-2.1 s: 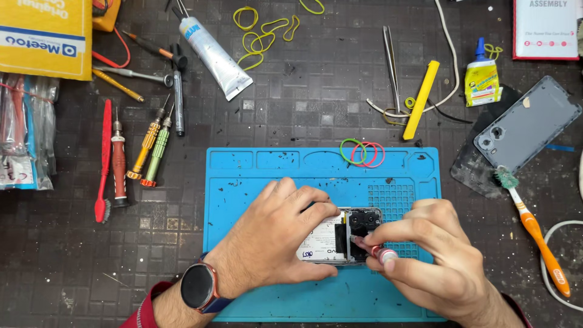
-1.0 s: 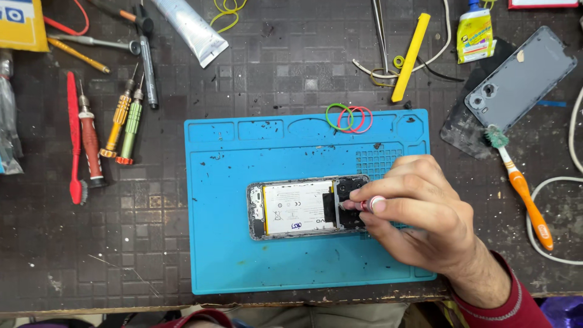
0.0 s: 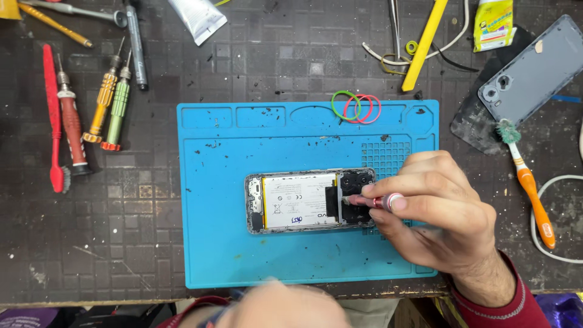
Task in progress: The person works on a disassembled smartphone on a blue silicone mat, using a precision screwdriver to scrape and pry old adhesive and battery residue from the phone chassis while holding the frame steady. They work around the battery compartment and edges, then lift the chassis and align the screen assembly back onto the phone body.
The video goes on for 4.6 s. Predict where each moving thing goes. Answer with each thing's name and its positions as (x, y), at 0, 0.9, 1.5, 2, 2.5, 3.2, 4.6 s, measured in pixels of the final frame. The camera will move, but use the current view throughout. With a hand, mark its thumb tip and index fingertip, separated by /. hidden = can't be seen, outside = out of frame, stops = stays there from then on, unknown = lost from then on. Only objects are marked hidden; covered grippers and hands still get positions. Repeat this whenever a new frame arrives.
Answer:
pink-red metal precision screwdriver: (374, 202) (495, 205) (537, 105) (505, 130) (512, 154) (555, 133) (530, 96)
left hand: outside/(383, 305) (306, 214)/(293, 172) (274, 40)/(268, 30) (272, 108)/(266, 97) (266, 134)/(256, 132) (269, 95)/(263, 120) (399, 78)/(390, 92)
right hand: (367, 208)/(390, 202) (502, 216)/(580, 205) (545, 104)/outside (511, 131)/outside (518, 155)/(582, 147) (570, 127)/outside (556, 107)/outside

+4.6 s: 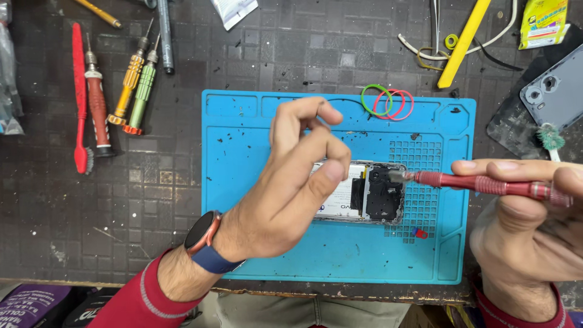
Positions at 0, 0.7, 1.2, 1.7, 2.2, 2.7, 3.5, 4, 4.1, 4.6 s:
pink-red metal precision screwdriver: (483, 185) (440, 219) (426, 232) (417, 253) (406, 255) (411, 257) (495, 274) (450, 258) (448, 254) (442, 250)
left hand: (339, 173)/(339, 175) (322, 209)/(326, 207) (314, 216)/(318, 212) (311, 222)/(317, 218) (310, 227)/(314, 226) (326, 223)/(329, 218) (346, 245)/(356, 231) (340, 238)/(358, 240) (341, 237)/(357, 238) (348, 224)/(356, 216)
right hand: (503, 204)/(536, 169) (492, 235)/(518, 212) (476, 248)/(512, 224) (454, 278)/(446, 251) (444, 279)/(431, 251) (399, 249)/(450, 256) (447, 264)/(470, 243) (423, 256)/(493, 269) (422, 253)/(491, 263) (432, 250)/(486, 251)

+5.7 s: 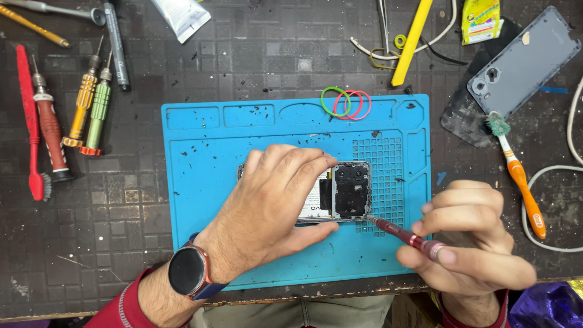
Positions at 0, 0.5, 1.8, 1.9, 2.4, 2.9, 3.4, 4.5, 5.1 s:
pink-red metal precision screwdriver: (408, 238) (411, 230) (411, 220) (414, 220) (413, 224) (418, 221) (422, 214) (412, 198) (437, 220)
left hand: (329, 231)/(330, 160) (328, 233)/(332, 160) (329, 229)/(333, 162) (330, 228)/(334, 162) (330, 231)/(336, 163) (318, 207)/(304, 172) (210, 114)/(202, 110) (287, 166)/(285, 167) (328, 185)/(323, 214)
right hand: (398, 252)/(456, 248) (412, 241)/(460, 235) (409, 229)/(457, 218) (412, 229)/(461, 220) (412, 232)/(457, 222) (410, 227)/(470, 224) (417, 218)/(476, 216) (388, 209)/(446, 181) (404, 217)/(424, 204)

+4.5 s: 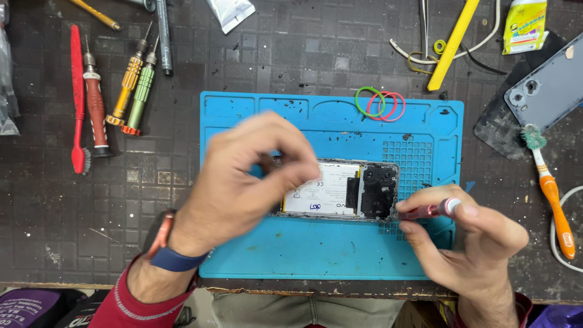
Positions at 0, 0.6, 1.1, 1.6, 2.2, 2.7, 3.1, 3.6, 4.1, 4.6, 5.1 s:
pink-red metal precision screwdriver: (428, 211) (453, 236) (437, 249) (389, 219) (373, 231) (383, 234) (389, 234) (393, 231) (393, 230) (389, 230) (380, 231)
left hand: (306, 169)/(304, 170) (344, 191)/(336, 220) (348, 197)/(334, 221) (347, 193)/(336, 206) (350, 205)/(335, 207) (356, 206)/(355, 199) (350, 207)/(347, 204) (350, 215)/(348, 211) (351, 219)/(350, 216) (352, 220)/(347, 212) (349, 221)/(340, 216)
right hand: (402, 221)/(467, 198) (418, 231)/(441, 219) (399, 233)/(421, 220) (356, 211)/(362, 204) (348, 216)/(360, 210) (363, 198)/(377, 196) (360, 204)/(372, 200) (361, 209)/(374, 205) (362, 212)/(376, 208) (362, 207)/(377, 207) (358, 211)/(371, 210)

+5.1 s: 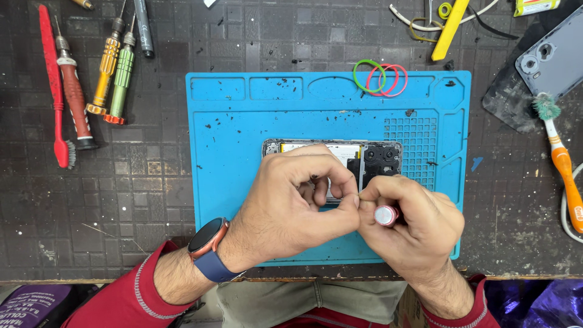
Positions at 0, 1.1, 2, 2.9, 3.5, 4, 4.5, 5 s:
pink-red metal precision screwdriver: (385, 213) (504, 208) (440, 214) (434, 191) (410, 191) (410, 213) stops
left hand: (352, 204)/(343, 200) (319, 163)/(325, 186) (341, 166)/(344, 181) (319, 145)/(349, 136) (317, 143)/(348, 138) (304, 153)/(345, 140) (342, 210)/(344, 145) (337, 211)/(341, 145)
right hand: (361, 193)/(375, 193) (476, 186)/(496, 170) (432, 220)/(461, 208) (418, 197)/(498, 183) (399, 198)/(462, 183) (400, 221)/(469, 222) (403, 216)/(462, 215) (398, 211)/(455, 217)

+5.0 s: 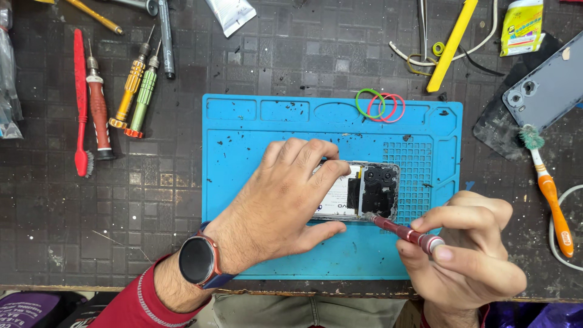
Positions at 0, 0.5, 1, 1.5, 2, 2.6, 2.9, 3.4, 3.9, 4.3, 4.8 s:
pink-red metal precision screwdriver: (406, 233) (407, 229) (408, 231) (409, 228) (412, 223) (414, 216) (419, 214) (410, 213) (415, 216) (414, 220) (415, 224)
left hand: (338, 231)/(344, 168) (338, 231)/(344, 168) (260, 157)/(231, 108) (217, 115)/(206, 103) (241, 111)/(234, 101) (246, 106)/(236, 104) (230, 91)/(220, 91) (156, 72)/(179, 97) (197, 65)/(202, 95) (222, 82)/(218, 98) (204, 79)/(213, 93)
right hand: (398, 234)/(451, 242) (396, 234)/(446, 233) (394, 231)/(451, 239) (396, 228)/(452, 238) (396, 225)/(448, 231) (404, 214)/(456, 217) (399, 215)/(440, 217) (405, 217)/(447, 195) (409, 215)/(467, 217) (404, 219)/(461, 226) (405, 224)/(463, 229)

